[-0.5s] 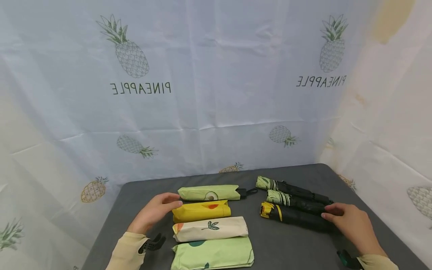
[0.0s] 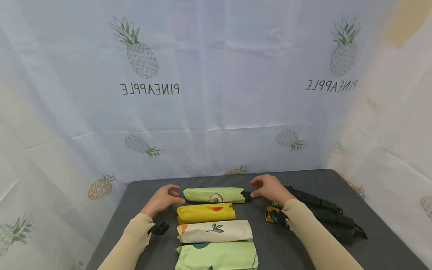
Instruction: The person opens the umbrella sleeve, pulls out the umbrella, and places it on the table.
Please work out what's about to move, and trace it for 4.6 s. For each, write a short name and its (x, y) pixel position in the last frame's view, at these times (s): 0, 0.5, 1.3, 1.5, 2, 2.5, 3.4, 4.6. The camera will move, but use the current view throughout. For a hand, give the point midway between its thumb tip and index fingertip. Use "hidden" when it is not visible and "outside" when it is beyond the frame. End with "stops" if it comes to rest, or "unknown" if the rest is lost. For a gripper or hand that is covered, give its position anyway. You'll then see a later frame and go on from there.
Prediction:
black folding umbrella with light green tip: (246, 196) (245, 195) (251, 191) (255, 193) (259, 191) (262, 193) (262, 195) (259, 191)
left hand: (181, 197) (192, 200) (187, 198) (190, 195) (192, 195) (195, 196) (193, 195) (188, 192)
right hand: (252, 193) (246, 200) (250, 194) (254, 195) (258, 193) (259, 192) (262, 192) (271, 186)

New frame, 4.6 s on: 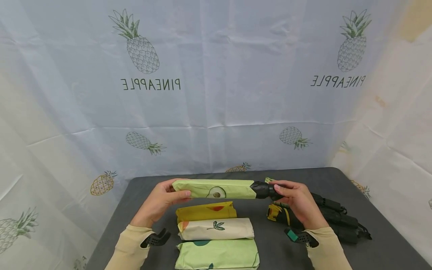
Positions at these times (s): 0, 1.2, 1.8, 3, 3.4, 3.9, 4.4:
light green avocado-print umbrella sleeve: (214, 189) (210, 187) (209, 188) (206, 186) (205, 186) (203, 186) (201, 185)
left hand: (189, 189) (185, 189) (184, 191) (180, 191) (180, 191) stops
right hand: (273, 185) (281, 184) (282, 183) (285, 182) (287, 183) (290, 183) (293, 182)

